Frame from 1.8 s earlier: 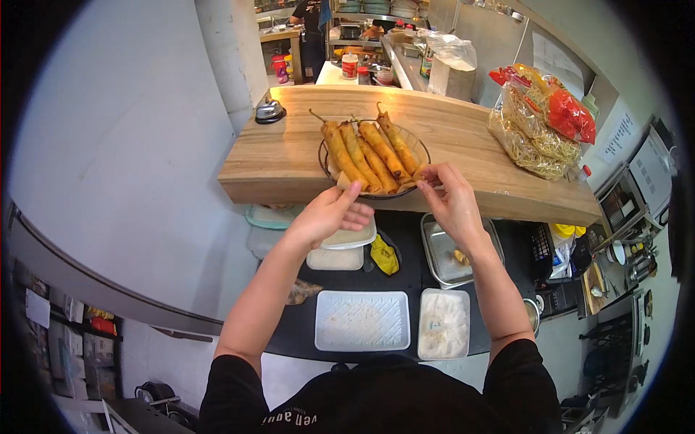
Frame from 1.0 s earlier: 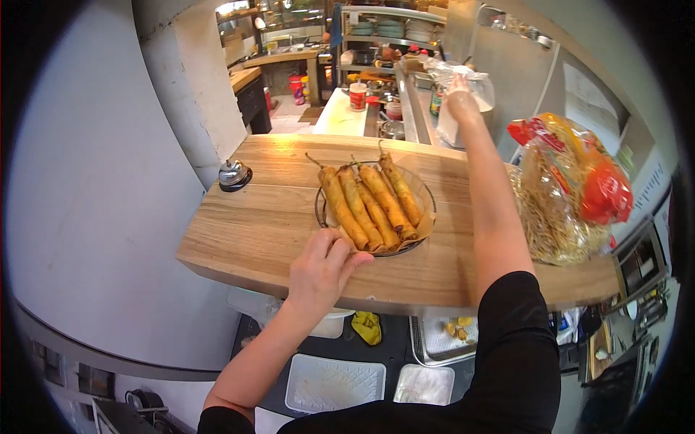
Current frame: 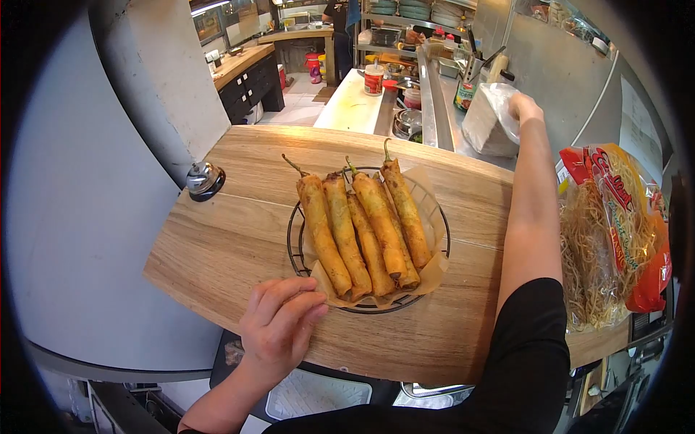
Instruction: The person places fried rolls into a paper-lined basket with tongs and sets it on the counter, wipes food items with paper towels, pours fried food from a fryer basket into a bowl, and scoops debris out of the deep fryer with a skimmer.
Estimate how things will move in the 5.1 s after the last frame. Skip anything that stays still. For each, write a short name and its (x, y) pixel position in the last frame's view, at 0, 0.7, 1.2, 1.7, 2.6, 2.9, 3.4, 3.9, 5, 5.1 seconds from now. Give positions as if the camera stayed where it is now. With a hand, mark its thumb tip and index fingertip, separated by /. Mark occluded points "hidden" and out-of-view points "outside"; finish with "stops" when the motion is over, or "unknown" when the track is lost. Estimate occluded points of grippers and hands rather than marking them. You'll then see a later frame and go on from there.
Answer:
paper-lined wire basket of fried rolls: (367, 235) (367, 235) (367, 235) (367, 235) (255, 340) (224, 367) (239, 400) (260, 389) (267, 386) (268, 384)
white paper towel: hidden hidden (505, 108) (522, 97) (361, 402) outside (310, 422) (269, 421) (260, 401) (248, 403)
right hand: (514, 106)/(513, 105) (511, 109)/(511, 112) (508, 107)/(508, 108) (523, 83)/(529, 85) unknown

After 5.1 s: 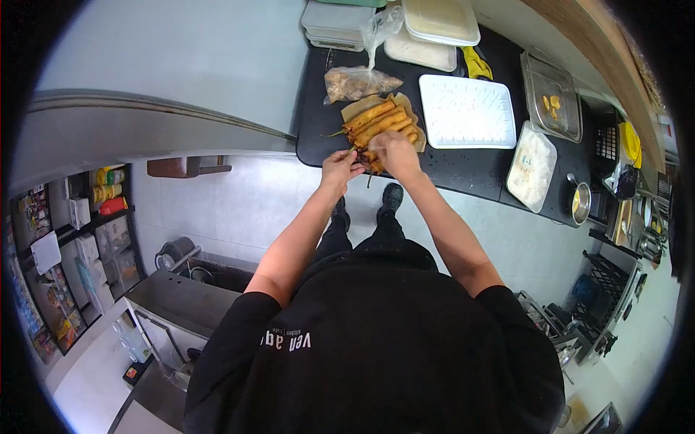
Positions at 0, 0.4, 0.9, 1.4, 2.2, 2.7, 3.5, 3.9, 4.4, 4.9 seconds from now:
white paper towel: (378, 143) (391, 138) (367, 157) (419, 130) (399, 110) (366, 127) (380, 113) (372, 112) (406, 113) (426, 106)
right hand: (383, 145)/(386, 137) (398, 142)/(390, 136) (386, 147)/(381, 145) (425, 128)/(425, 124) (401, 117)/(393, 114) (377, 123)/(379, 124) (388, 113)/(385, 109) (379, 112)/(379, 113) (417, 117)/(410, 107) (422, 107)/(417, 103)

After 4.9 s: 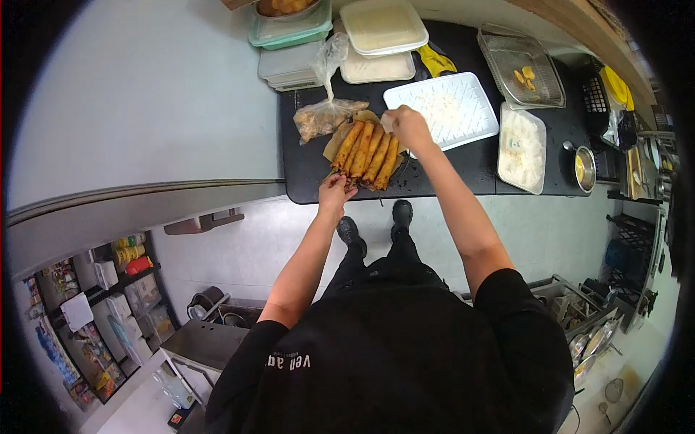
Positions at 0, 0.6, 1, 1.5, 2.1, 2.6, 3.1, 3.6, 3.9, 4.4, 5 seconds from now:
paper-lined wire basket of fried rolls: (365, 152) (365, 152) (358, 172) (356, 30) hidden hidden hidden hidden hidden hidden hidden
white paper towel: (389, 122) (397, 160) (443, 171) (475, 207) (423, 175) (352, 156) (338, 132) hidden hidden hidden hidden
left hand: (345, 175)/(343, 176) (342, 173)/(343, 170) (337, 197)/(337, 186) (275, 79)/(290, 52) unknown
right hand: (385, 124)/(380, 121) (401, 168)/(394, 161) (451, 171)/(440, 164) (481, 200)/(469, 195) (432, 174)/(423, 162) (359, 169)/(358, 159) (507, 232)/(504, 222) (611, 304)/(605, 298) (600, 325)/(597, 320) (586, 347)/(584, 345) (593, 341)/(590, 337)

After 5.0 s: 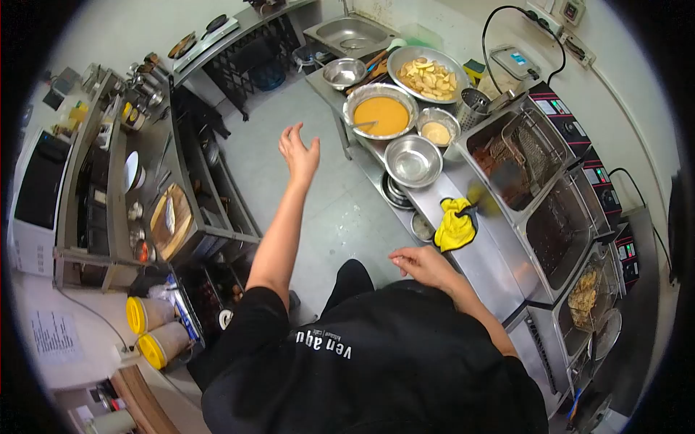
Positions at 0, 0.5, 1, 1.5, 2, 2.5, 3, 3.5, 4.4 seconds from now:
small steel bowl: (344, 73) (346, 75) (345, 62) (329, 0) (488, 61) (585, 279) (581, 357) (527, 433) outside
wire fryer basket with black handle: (592, 293) (592, 293) (592, 293) (592, 293) (590, 296) (614, 311) (608, 380) outside outside
batch of fried food pieces: (584, 297) (584, 297) (584, 297) (584, 297) (586, 296) (610, 324) (605, 385) outside outside
left hand: (314, 139)/(299, 123) (330, 75)/(322, 72) (329, 49)/(325, 52) outside (459, 68)/(463, 50) (579, 280)/(591, 250) (576, 359)/(592, 336) outside/(546, 419) outside
right hand: (397, 261)/(394, 257) (423, 260)/(425, 261) (416, 250)/(416, 252) (515, 314)/(509, 321) (605, 351)/(591, 346) (605, 382)/(607, 375) outside/(590, 425) outside outside

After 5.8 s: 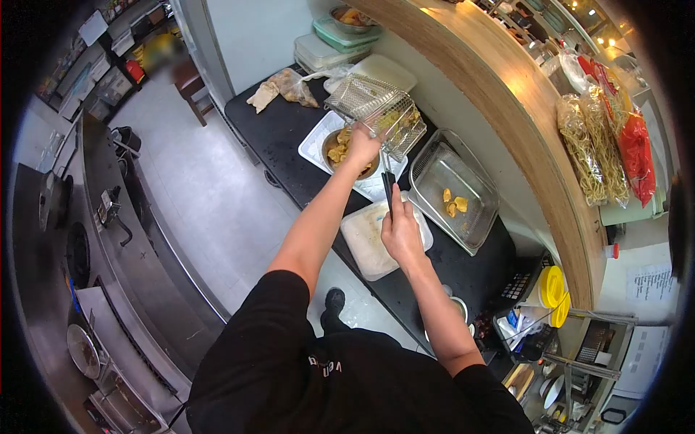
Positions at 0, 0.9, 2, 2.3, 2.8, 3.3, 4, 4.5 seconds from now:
small steel bowl: (350, 152) (350, 152) (351, 154) (338, 147) (496, 15) (519, 38) hidden hidden
wire fryer basket with black handle: (377, 114) (374, 118) (397, 121) (428, 126) (393, 144) (354, 166) (117, 429) outside
batch of fried food pieces: (344, 148) (344, 148) (351, 153) (344, 146) (516, 12) (522, 32) hidden hidden
left hand: (387, 133)/(376, 116) (387, 127)/(383, 122) (336, 161)/(325, 157) (306, 147)/(305, 143) outside (435, 6)/outside outside outside
right hand: (390, 217)/(399, 186) (393, 219)/(400, 187) (417, 225)/(425, 193) (440, 233)/(452, 204) (441, 262)/(442, 228) (432, 279)/(424, 247) outside outside

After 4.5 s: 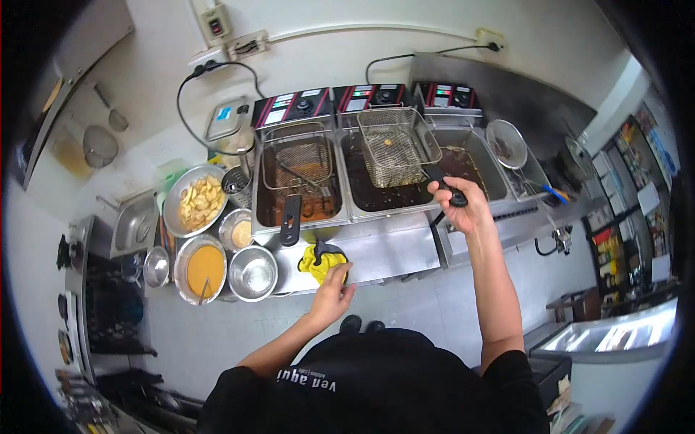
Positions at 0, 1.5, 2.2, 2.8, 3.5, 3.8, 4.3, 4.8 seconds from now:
round mesh skimmer: (506, 144) (506, 144) (477, 181) (456, 158) (454, 179) (466, 186) (455, 163) (454, 178)
left hand: (354, 288)/(350, 266) (420, 290)/(418, 282) (440, 271)/(437, 265) (428, 278)/(422, 273) (433, 174)/(441, 179) (440, 175)/(446, 182) (442, 175)/(445, 183) (448, 177)/(446, 185)
right hand: (448, 178)/(440, 180) (537, 206)/(539, 212) (564, 198)/(564, 199) (539, 199)/(543, 197) (551, 185)/(548, 176) (558, 190)/(560, 191) (538, 196)/(541, 191) (549, 182)/(546, 173)

